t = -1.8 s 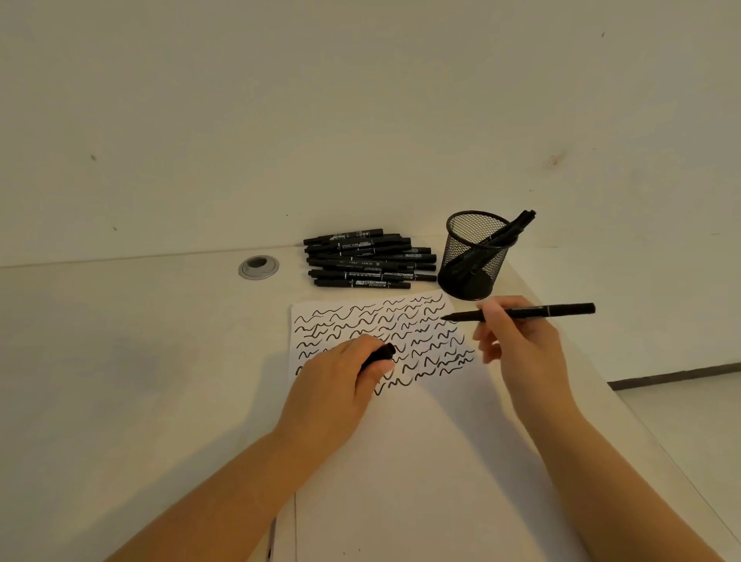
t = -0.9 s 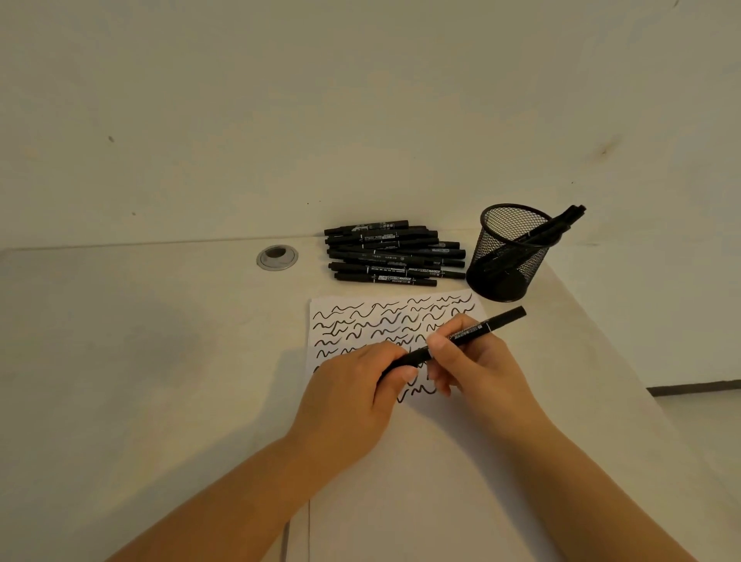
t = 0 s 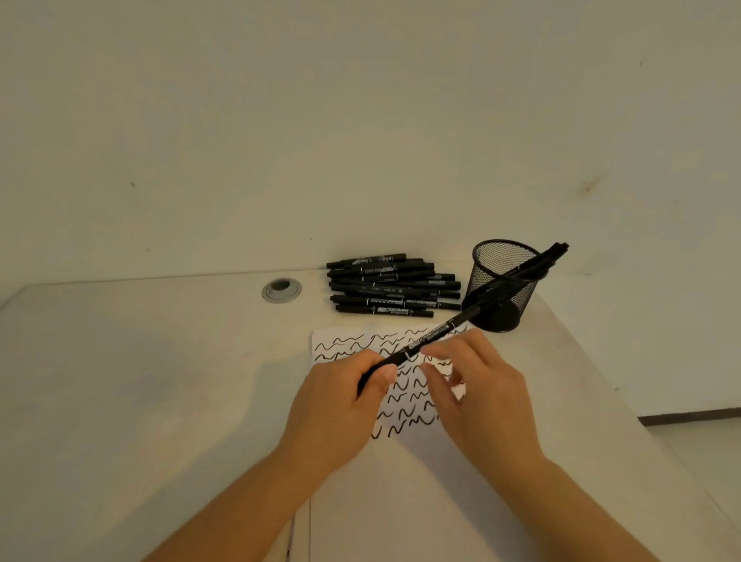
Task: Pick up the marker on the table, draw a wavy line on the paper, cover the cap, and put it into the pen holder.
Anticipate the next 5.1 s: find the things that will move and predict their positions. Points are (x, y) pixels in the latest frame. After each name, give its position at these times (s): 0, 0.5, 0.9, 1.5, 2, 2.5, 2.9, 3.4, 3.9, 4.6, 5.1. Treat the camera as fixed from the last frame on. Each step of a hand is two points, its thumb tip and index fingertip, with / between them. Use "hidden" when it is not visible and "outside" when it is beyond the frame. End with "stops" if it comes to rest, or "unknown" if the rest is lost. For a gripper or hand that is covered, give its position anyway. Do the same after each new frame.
black marker: (421, 344) (491, 253) (522, 257) (515, 272) hidden hidden hidden hidden hidden hidden hidden
black marker: (384, 311) (384, 311) (385, 310) (379, 309) (405, 361) (459, 382) (523, 378) (512, 373) (396, 431) (434, 410) (403, 422)
white paper with wavy lines: (417, 458) (417, 458) (417, 458) (417, 458) (417, 458) (417, 458) (417, 458) (413, 500) (414, 479) (420, 458) (420, 458)
left hand: (395, 364)/(395, 383) (371, 264)/(391, 283) (361, 296)/(362, 289) (363, 305)/(355, 298) (377, 383)/(373, 401) (331, 431)/(330, 434) (297, 435)/(295, 459) (319, 408)/(317, 431) (319, 391)/(329, 397) (346, 418)/(354, 414) (357, 432)/(365, 436)
right hand: (416, 361)/(419, 355) (482, 260)/(482, 243) (518, 252)/(530, 227) (511, 253)/(521, 230) (393, 353)/(380, 377) (442, 362)/(421, 386) (508, 360)/(490, 370) (487, 351)/(474, 362) (373, 426)/(366, 446) (431, 389)/(412, 405) (398, 413)/(391, 418)

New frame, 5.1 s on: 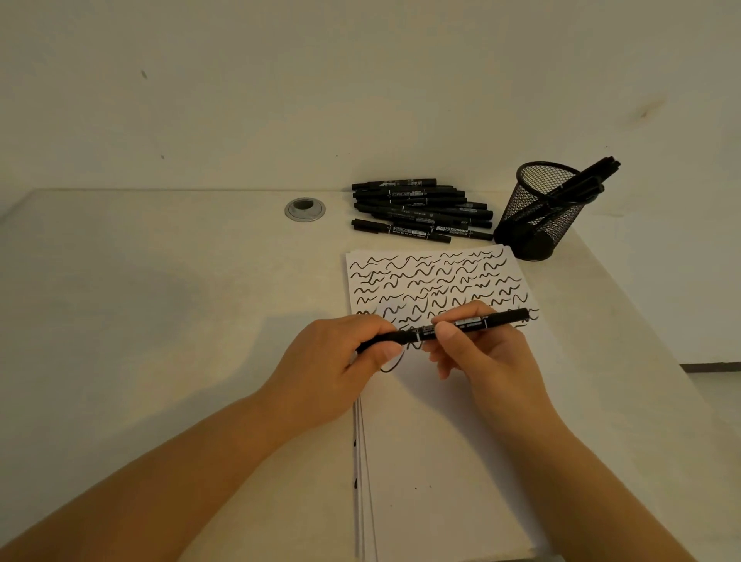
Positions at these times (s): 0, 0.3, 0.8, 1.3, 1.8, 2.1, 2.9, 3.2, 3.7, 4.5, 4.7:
black marker: (446, 329) (441, 338) (436, 329) (452, 277) (583, 122) (583, 140) hidden hidden (527, 183) stops
black marker: (401, 232) (401, 232) (401, 232) (401, 232) (401, 232) (403, 229) (400, 237) (397, 224) (461, 280) (486, 312) (497, 321)
left hand: (395, 339)/(400, 346) (393, 344)/(396, 365) (397, 338)/(409, 343) (438, 263)/(436, 259) (410, 204)/(406, 208) (388, 220)/(393, 210) (378, 225)/(375, 216) (380, 222)/(374, 217) (419, 305)/(430, 317) (398, 300)/(392, 292) (373, 302)/(369, 298)
right hand: (437, 324)/(431, 327) (418, 337)/(423, 335) (424, 331)/(427, 320) (439, 287)/(443, 271) (570, 117)/(574, 107) (577, 127)/(594, 92) (539, 171)/(550, 134) (551, 170)/(560, 135) (454, 268)/(438, 280) (463, 305)/(459, 319) (474, 313)/(472, 324)

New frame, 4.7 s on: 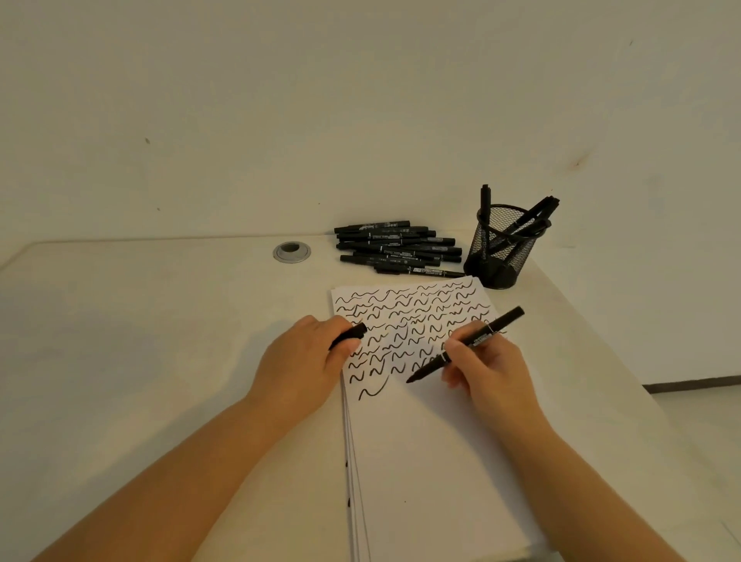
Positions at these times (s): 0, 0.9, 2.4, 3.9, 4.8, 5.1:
black marker: (465, 344) (475, 337) (431, 364) (525, 216) hidden hidden
black marker: (419, 271) (419, 271) (419, 271) (417, 274) (470, 265) (484, 306)
left hand: (356, 333)/(352, 331) (379, 357)/(382, 349) (392, 381)/(400, 404) (382, 262)/(385, 254) (441, 284)/(442, 280) (452, 331)/(462, 345)
right hand: (446, 338)/(444, 348) (467, 326)/(451, 333) (420, 359)/(424, 362) (524, 219)/(529, 175) (478, 264)/(470, 265) (472, 292)/(455, 316)

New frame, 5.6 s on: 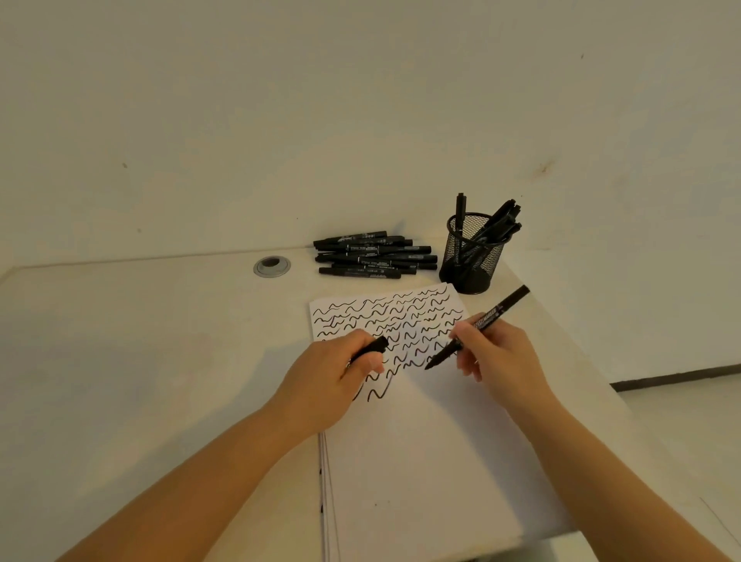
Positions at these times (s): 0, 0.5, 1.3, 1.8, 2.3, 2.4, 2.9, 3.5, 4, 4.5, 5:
black marker: (477, 327) (467, 354) (500, 326) (447, 332) (412, 345) (412, 345) (414, 346) (416, 322) (498, 195) (489, 215) hidden
left hand: (380, 350)/(383, 364) (368, 358)/(375, 368) (374, 360)/(381, 373) (374, 362)/(375, 379) (376, 361)/(377, 380) (375, 362)/(378, 379) (375, 365)/(380, 382) (396, 321)/(390, 336) (380, 259)/(383, 260) (365, 266)/(365, 257) (357, 251)/(355, 247)
right hand: (456, 321)/(449, 339) (439, 358)/(437, 364) (469, 318)/(465, 322) (438, 319)/(435, 329) (405, 336)/(405, 350) (404, 336)/(405, 349) (402, 342)/(403, 349) (403, 336)/(401, 318) (494, 193)/(508, 162) (480, 213)/(487, 183) (480, 220)/(481, 197)

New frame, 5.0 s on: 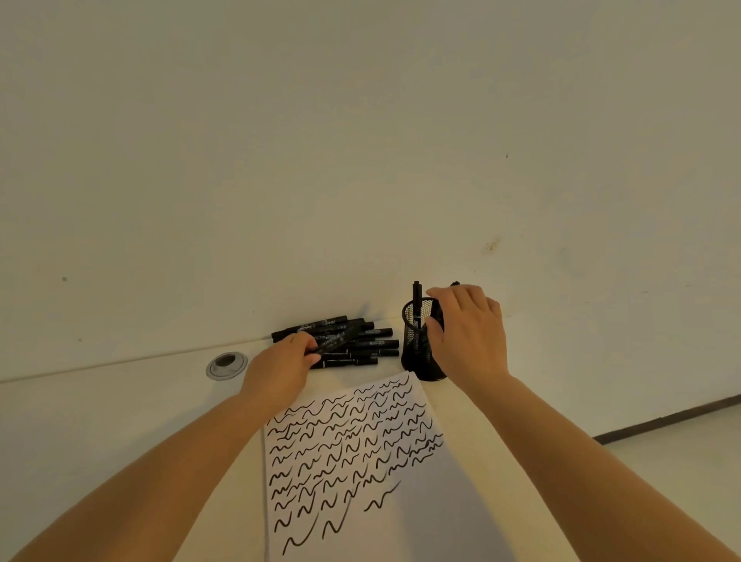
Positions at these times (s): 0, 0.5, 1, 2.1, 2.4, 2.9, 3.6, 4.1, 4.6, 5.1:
thick black marker: (336, 342) (397, 408) (407, 472) (490, 452) (471, 448) (460, 461) (426, 423) (402, 445) (394, 482) (401, 496)
left hand: (315, 347)/(314, 341) (375, 433)/(386, 431) (366, 492)/(353, 494) (281, 443)/(306, 471) (306, 453)/(321, 486) (311, 464)/(323, 493) (324, 471)/(336, 481) (334, 477)/(342, 483) (350, 502)/(356, 494) (351, 523)/(348, 538)
right hand: (431, 315)/(431, 292) (388, 397)/(374, 415) (388, 451)/(384, 480) (469, 422)/(455, 440) (439, 432)/(437, 443) (433, 452)/(445, 473) (418, 409)/(409, 422) (391, 429)/(393, 449) (378, 457)/(382, 489) (381, 479)/(388, 512)

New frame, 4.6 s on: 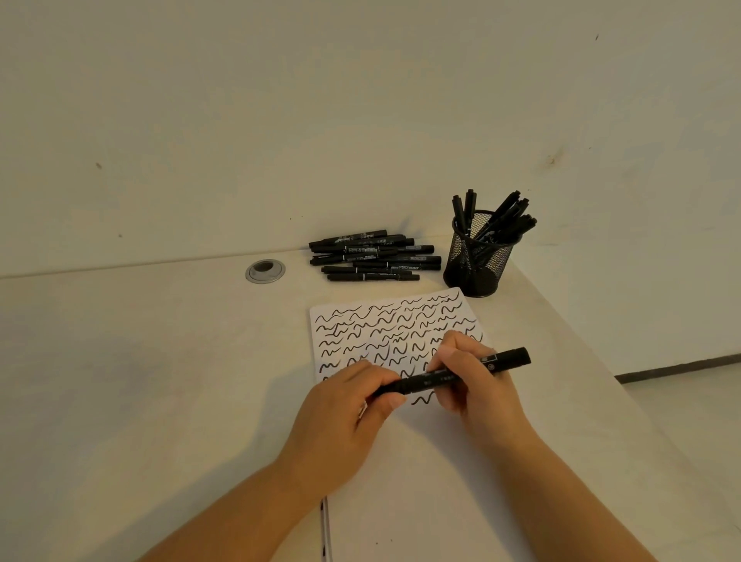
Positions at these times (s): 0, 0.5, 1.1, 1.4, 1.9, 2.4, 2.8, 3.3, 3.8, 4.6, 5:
thick black marker: (449, 375) (457, 388) (447, 380) (411, 340) (511, 199) (494, 223) (495, 230) (496, 238) stops
black marker: hidden (369, 271) (369, 271) (369, 271) (369, 271) (373, 268) (373, 262) (445, 287) (494, 326) (544, 347) (580, 345)
left hand: (407, 389)/(407, 386) (409, 405)/(400, 422) (399, 400)/(397, 426) (384, 342)/(370, 364) (356, 268)/(358, 260) (354, 271)/(353, 258) (351, 271)/(351, 266) (412, 317)/(418, 308) (430, 354)/(438, 397) (404, 364)/(402, 367) (404, 368)/(402, 368)
right hand: (434, 352)/(438, 380) (438, 370)/(444, 400) (436, 352)/(435, 376) (412, 353)/(408, 330) (513, 185)/(534, 155) (493, 215)/(487, 194) (488, 230)/(485, 202) (444, 276)/(429, 288) (464, 312)/(455, 338) (511, 342)/(509, 354) (537, 333)/(539, 331)

